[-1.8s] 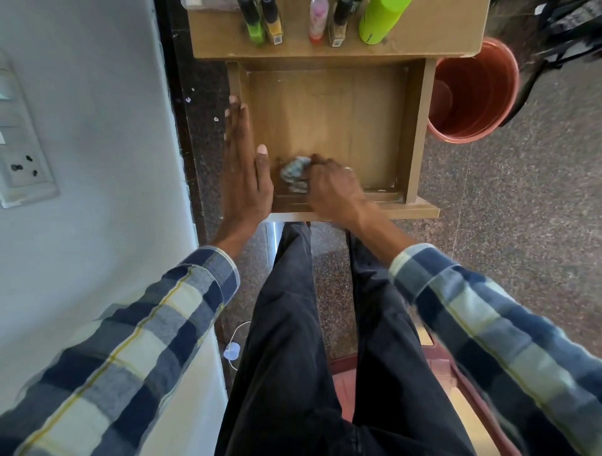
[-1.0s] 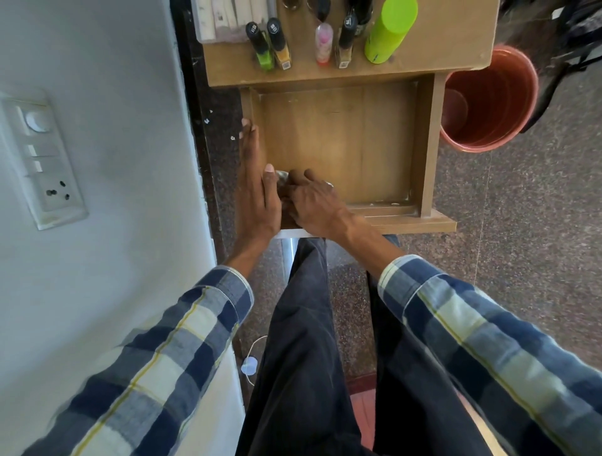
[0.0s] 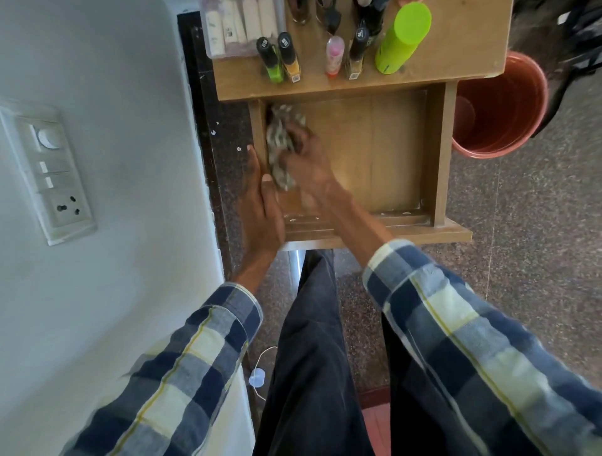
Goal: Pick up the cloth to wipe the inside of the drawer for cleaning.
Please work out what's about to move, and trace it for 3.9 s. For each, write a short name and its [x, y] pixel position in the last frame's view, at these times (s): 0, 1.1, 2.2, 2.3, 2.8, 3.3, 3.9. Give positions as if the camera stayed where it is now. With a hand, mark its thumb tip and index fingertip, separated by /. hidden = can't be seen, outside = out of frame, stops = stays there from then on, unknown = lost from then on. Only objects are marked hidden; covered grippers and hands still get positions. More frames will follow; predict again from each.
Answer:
checked cloth: [280, 143] [290, 197] [384, 190] [389, 187] [406, 113] [407, 108] [430, 157]
left hand: [265, 175]/[252, 149] [264, 174]/[248, 148] [277, 171]/[251, 139] [276, 172]/[251, 139] [273, 174]/[251, 142] stops
right hand: [283, 162]/[278, 130] [303, 221]/[290, 211] [360, 208]/[382, 187] [350, 211]/[383, 184] [356, 156]/[399, 119] [378, 144]/[401, 104] [411, 190]/[403, 175]

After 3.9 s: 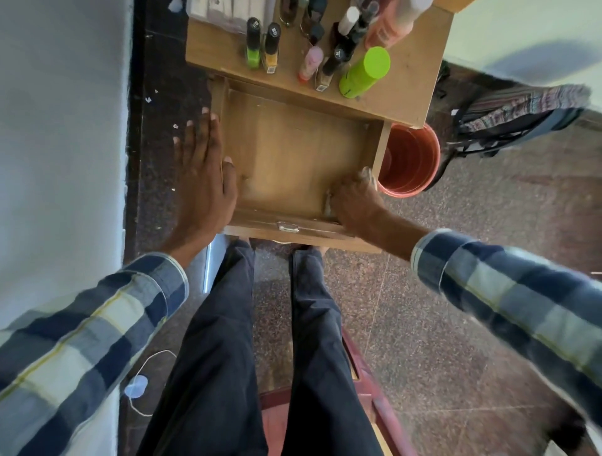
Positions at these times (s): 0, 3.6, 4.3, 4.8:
checked cloth: [362, 179] [247, 93] [301, 109] [333, 119]
right hand: [343, 202]/[339, 189] [250, 120]/[251, 104] [281, 114]/[302, 112] [327, 129]/[339, 116]

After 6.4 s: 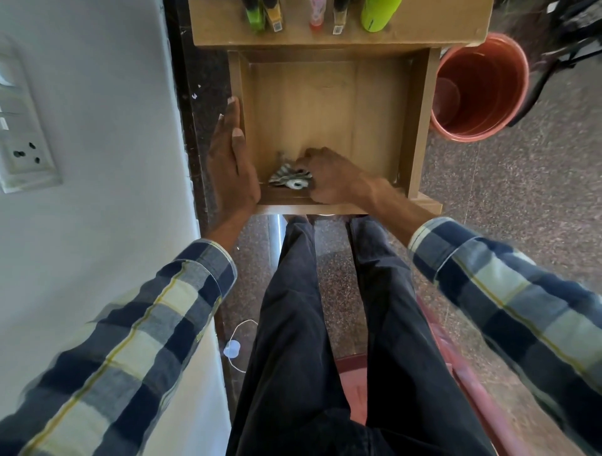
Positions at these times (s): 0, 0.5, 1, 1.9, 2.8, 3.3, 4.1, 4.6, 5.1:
checked cloth: [292, 176] [309, 175] [299, 179] [304, 183] [373, 183] [376, 183] [381, 183] [391, 188] [381, 185]
left hand: [235, 127]/[234, 102] [238, 127]/[235, 101] [235, 125]/[237, 100] [234, 128]/[238, 102] [247, 130]/[232, 99] stops
right hand: [311, 189]/[294, 168] [309, 181]/[309, 176] [261, 204]/[260, 194] [265, 203]/[264, 196] [381, 203]/[377, 192] [375, 198]/[377, 200] [383, 202]/[382, 194] [397, 201]/[400, 197] [366, 201]/[377, 194]

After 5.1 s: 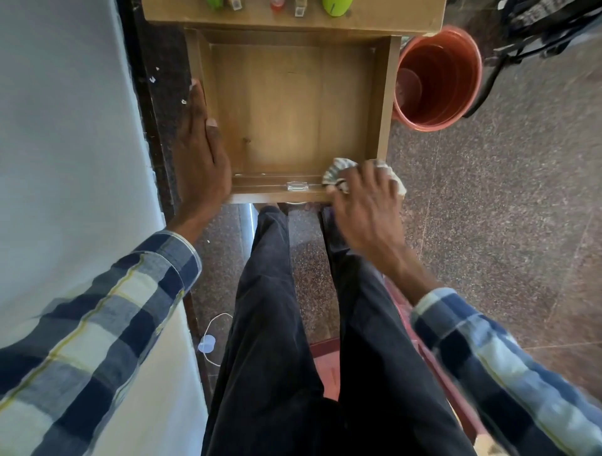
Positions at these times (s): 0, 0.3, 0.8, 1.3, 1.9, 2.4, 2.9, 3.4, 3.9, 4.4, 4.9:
checked cloth: [348, 172] [351, 175] [323, 164] [268, 173] [260, 175] [257, 177] [264, 175] [260, 176] [264, 173] [237, 134] [279, 153]
right hand: [334, 188]/[344, 181] [299, 182]/[321, 187] [338, 172]/[330, 176] [277, 184]/[274, 179] [281, 180]/[280, 185] [270, 180]/[267, 185] [277, 186]/[279, 181] [270, 191]/[273, 180] [282, 172]/[275, 172] [248, 156]/[243, 153] [297, 167]/[280, 161]

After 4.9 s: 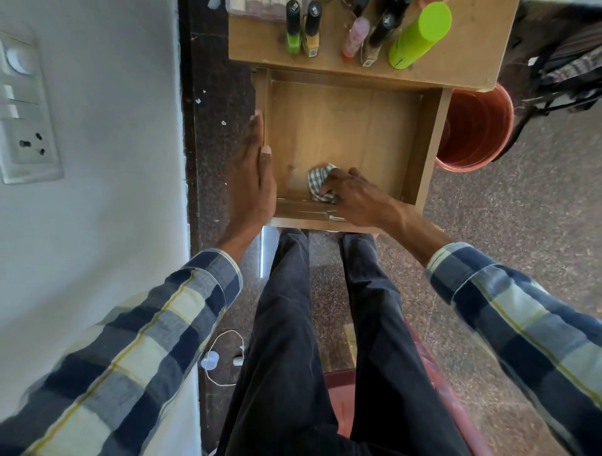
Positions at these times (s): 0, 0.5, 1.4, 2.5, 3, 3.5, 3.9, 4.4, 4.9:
checked cloth: [323, 182] [286, 165] [370, 177] [299, 107] [323, 181] [407, 106] [296, 97] [373, 172] [318, 104]
left hand: [265, 145]/[256, 114] [266, 143]/[257, 113] [267, 144]/[259, 112] [265, 145]/[257, 113] [277, 148]/[256, 110] [276, 148]/[256, 112] [272, 148]/[258, 111] [269, 151]/[255, 112] [267, 153]/[255, 114]
right hand: [339, 197]/[322, 189] [289, 189]/[273, 177] [376, 183]/[392, 149] [275, 151]/[272, 121] [332, 196]/[316, 187] [371, 134]/[398, 103] [283, 149]/[279, 111] [367, 188]/[373, 163] [327, 142]/[305, 111]

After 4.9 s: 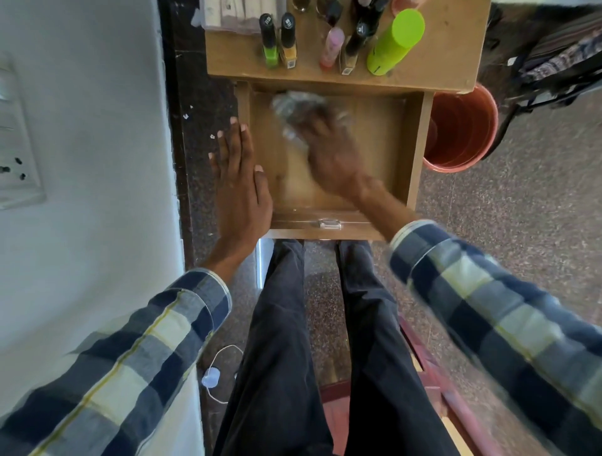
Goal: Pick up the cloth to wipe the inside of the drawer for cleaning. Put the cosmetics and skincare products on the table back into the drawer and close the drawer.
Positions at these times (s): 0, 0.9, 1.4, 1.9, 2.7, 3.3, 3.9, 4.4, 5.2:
checked cloth: [301, 113] [274, 181] [384, 152] [340, 133] [506, 36] outside outside stops
lime green bottle: [395, 42] [395, 42] [395, 42] [395, 42] [395, 42] [395, 42] [395, 42] [409, 43] [388, 111]
right hand: [314, 150]/[290, 121] [271, 198]/[270, 192] [351, 173]/[383, 150] [339, 168]/[329, 138] [502, 59]/[511, 23] [456, 44]/outside [379, 81]/[418, 50] [396, 57]/[426, 43] [388, 125]/[414, 97]

